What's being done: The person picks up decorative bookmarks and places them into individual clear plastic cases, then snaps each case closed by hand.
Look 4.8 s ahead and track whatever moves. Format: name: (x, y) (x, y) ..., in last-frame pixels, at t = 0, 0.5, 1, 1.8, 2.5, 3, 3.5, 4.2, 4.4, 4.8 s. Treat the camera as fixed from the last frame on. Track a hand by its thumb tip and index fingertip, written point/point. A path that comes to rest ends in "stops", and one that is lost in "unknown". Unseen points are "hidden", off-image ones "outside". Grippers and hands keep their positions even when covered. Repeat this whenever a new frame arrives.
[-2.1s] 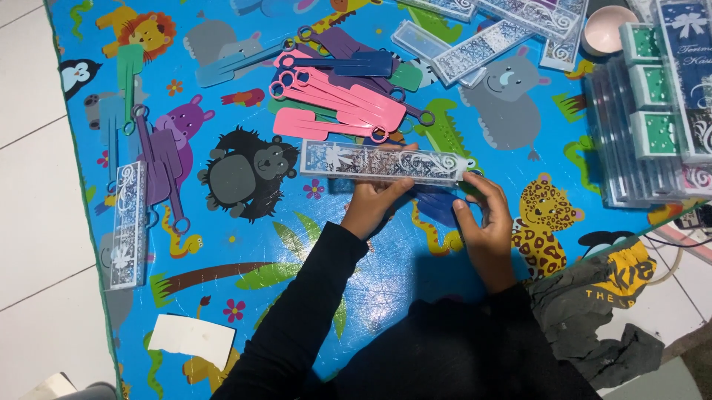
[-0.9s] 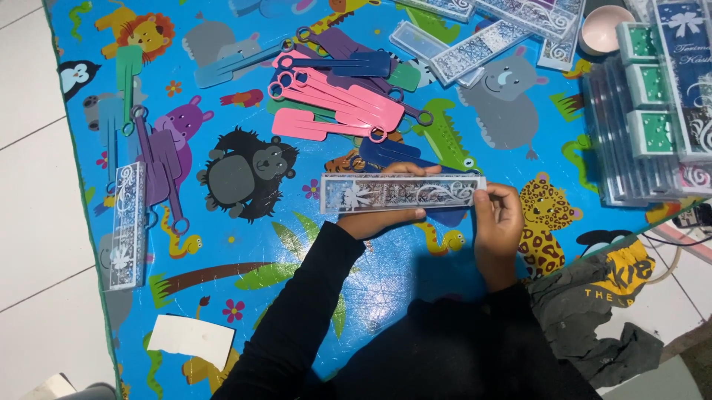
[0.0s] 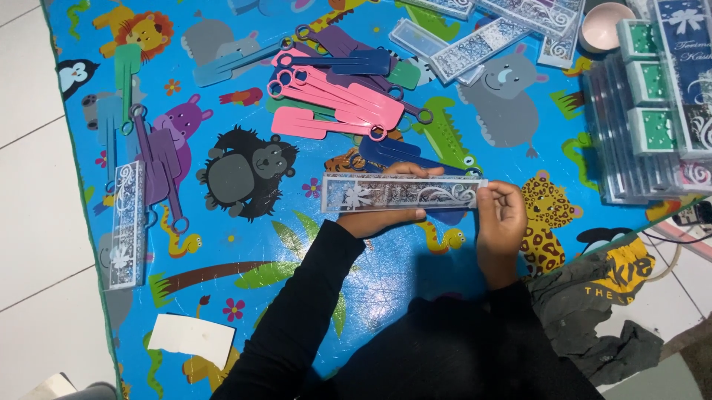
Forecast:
clear plastic case with white floral print: (403, 192) (402, 188) (401, 185) (387, 175) (359, 169) (330, 167) (318, 143) (335, 131) (336, 126) (342, 133)
dark blue spatula-shaped bookmark with ring end: (423, 197) (423, 197) (423, 197) (423, 197) (423, 197) (417, 191) (409, 186) stops
left hand: (428, 215)/(425, 178) (426, 214)/(423, 171) (427, 210)/(421, 167) (420, 197)/(406, 160) (420, 199)/(417, 171) (373, 157)/(405, 147) (369, 163)/(379, 141) (341, 148)/(383, 155) (318, 153)/(383, 151) (335, 148)/(383, 147)
right hand: (481, 189)/(482, 186) (480, 189)/(483, 183) (470, 193)/(480, 186) (447, 203)/(463, 169) (433, 212)/(443, 183) (439, 209)/(442, 194) (441, 205)/(441, 191) (436, 205)/(437, 191) (435, 207)/(436, 192) (430, 210)/(431, 193)

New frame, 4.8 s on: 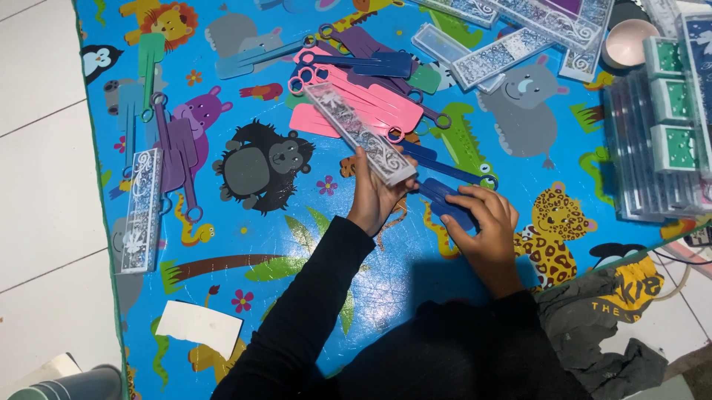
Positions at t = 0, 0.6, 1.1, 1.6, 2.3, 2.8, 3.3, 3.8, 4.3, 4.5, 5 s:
clear plastic case with white floral print: (360, 133) (354, 148) (350, 144) (353, 142) (356, 140) (356, 157) (360, 159) (359, 158) (369, 155) (371, 156) (375, 153)
dark blue spatula-shaped bookmark with ring end: (428, 189) (431, 193) (496, 162) (527, 214) (513, 196) (528, 215) (533, 213) (536, 205) (527, 202) stops
left hand: (353, 148)/(399, 150) (393, 157)/(403, 153) (361, 143)/(404, 153) (366, 145)/(409, 152) (375, 146)/(409, 154) (403, 162)/(405, 157) (399, 153)/(406, 159) (392, 153)/(392, 162) (412, 164)/(412, 164) (410, 170)/(411, 169) (414, 174)/(416, 169)
right hand: (444, 214)/(445, 198) (446, 220)/(450, 197) (498, 203)/(505, 189) (499, 207)/(502, 201) (487, 207)/(487, 204) (502, 203)/(509, 196) (519, 204)/(524, 197) (553, 211)/(551, 193) (557, 209)/(551, 205) stops

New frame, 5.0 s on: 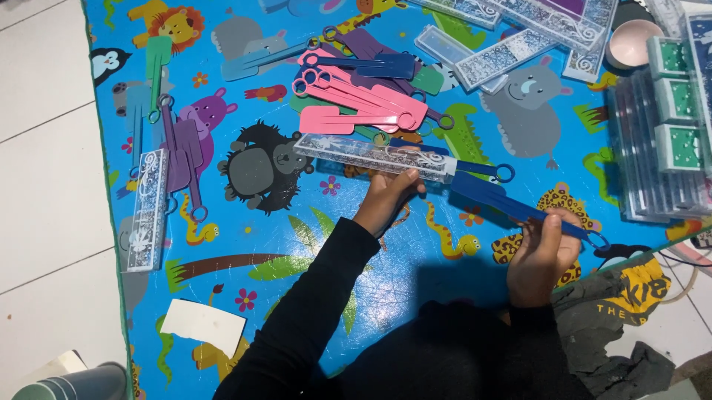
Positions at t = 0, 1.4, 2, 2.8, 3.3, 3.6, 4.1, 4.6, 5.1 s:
clear plastic case with white floral print: (376, 157) (383, 158) (384, 157) (386, 151) (396, 154) (399, 156) (385, 151) (387, 153) (391, 154)
dark blue spatula-shaped bookmark with ring end: (526, 211) (524, 210) (521, 211) (505, 210) (491, 206) (488, 208) (473, 175) (455, 176) (443, 173)
left hand: (414, 177)/(416, 173) (424, 175)/(419, 189) (433, 177)/(435, 173) (421, 182)/(419, 173) (427, 184)/(417, 196) (430, 191)/(421, 204) (419, 177)/(419, 173) (424, 181)/(425, 173) (427, 184)/(430, 180)
right hand: (557, 214)/(552, 214) (548, 212)/(541, 209) (540, 212)/(531, 211) (516, 213)/(518, 211) (501, 215)/(510, 211) (500, 216)/(508, 210) (528, 210)/(547, 192) (522, 211)/(536, 193) (509, 214)/(522, 194)

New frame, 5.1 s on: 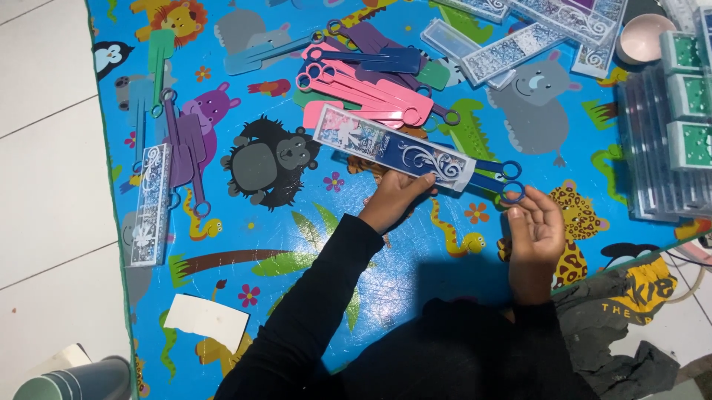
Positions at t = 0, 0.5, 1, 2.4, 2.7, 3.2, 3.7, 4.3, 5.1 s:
clear plastic case with white floral print: (394, 148) (401, 150) (408, 156) (412, 163) (411, 164) (414, 164) (421, 175) (424, 170) (425, 169)
dark blue spatula-shaped bookmark with ring end: (447, 168) (436, 166) (425, 166) (416, 165) (415, 166) (414, 165) (421, 176) (422, 170) (423, 169)
left hand: (430, 178)/(434, 174) (434, 184)/(440, 173) (438, 192)/(443, 184) (442, 199)/(444, 187) (443, 197)/(445, 188) (444, 202)/(446, 190) (448, 210)/(455, 201) (451, 209)/(459, 203) (454, 208)/(460, 203)
right hand: (514, 210)/(528, 189) (506, 212)/(516, 189) (499, 214)/(504, 191) (498, 213)/(496, 193) (498, 215)/(496, 195) (494, 215)/(491, 195) (491, 226)/(494, 219) (492, 221)/(498, 207) (485, 221)/(487, 206)

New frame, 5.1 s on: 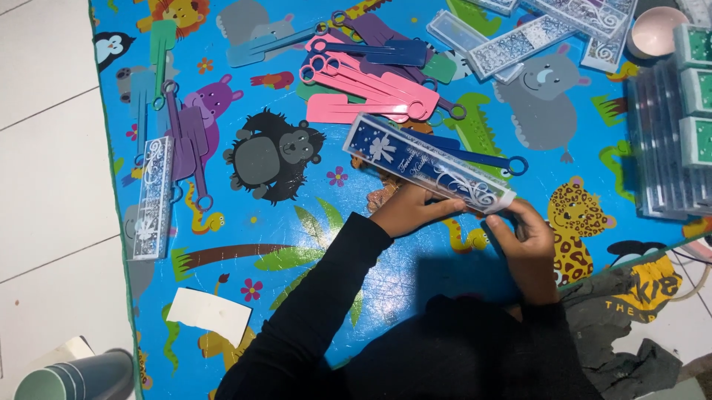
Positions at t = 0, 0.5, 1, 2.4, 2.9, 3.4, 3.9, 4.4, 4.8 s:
clear plastic case with white floral print: (428, 164) (435, 176) (488, 173) (438, 168) stops
dark blue spatula-shaped bookmark with ring end: (426, 164) (432, 176) (485, 173) (435, 173) stops
left hand: (458, 204)/(464, 199) (463, 209)/(466, 197) (443, 173)/(420, 129) (432, 168)/(431, 133) (432, 166)/(428, 133) (436, 167)/(427, 134) (436, 163)/(428, 131) (427, 149)/(437, 130) (437, 151)/(436, 138)
right hand: (489, 217)/(491, 202) (504, 214)/(507, 208) (573, 204)/(577, 200) (458, 170)/(469, 149) (457, 166)/(471, 132) (461, 171)/(467, 147) (465, 176)/(457, 130) (468, 172)/(459, 128) (468, 170)/(459, 131)

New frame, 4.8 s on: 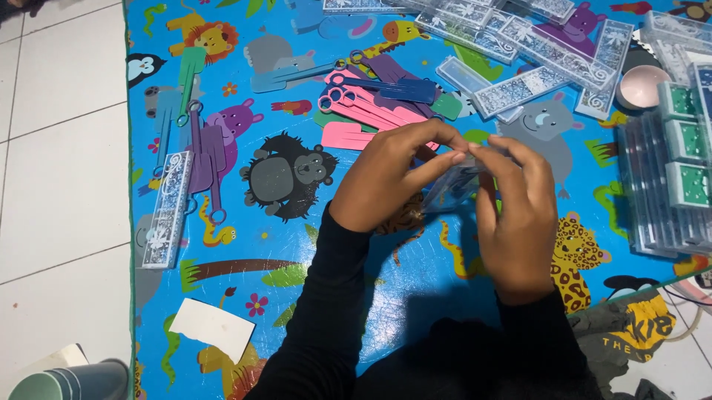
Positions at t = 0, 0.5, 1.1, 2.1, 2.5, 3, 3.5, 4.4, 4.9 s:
clear plastic case with white floral print: (456, 181) (464, 178) (466, 179) (469, 184) (470, 186) (469, 185) (470, 186) (463, 182) (464, 182)
right hand: (482, 185)/(477, 149) (489, 178)/(503, 154) (496, 176)/(511, 157) (505, 173)/(521, 164) (503, 168)/(518, 163) (508, 168)/(517, 160) (503, 169)/(529, 156) (484, 174)/(490, 161) (489, 173)/(495, 160)

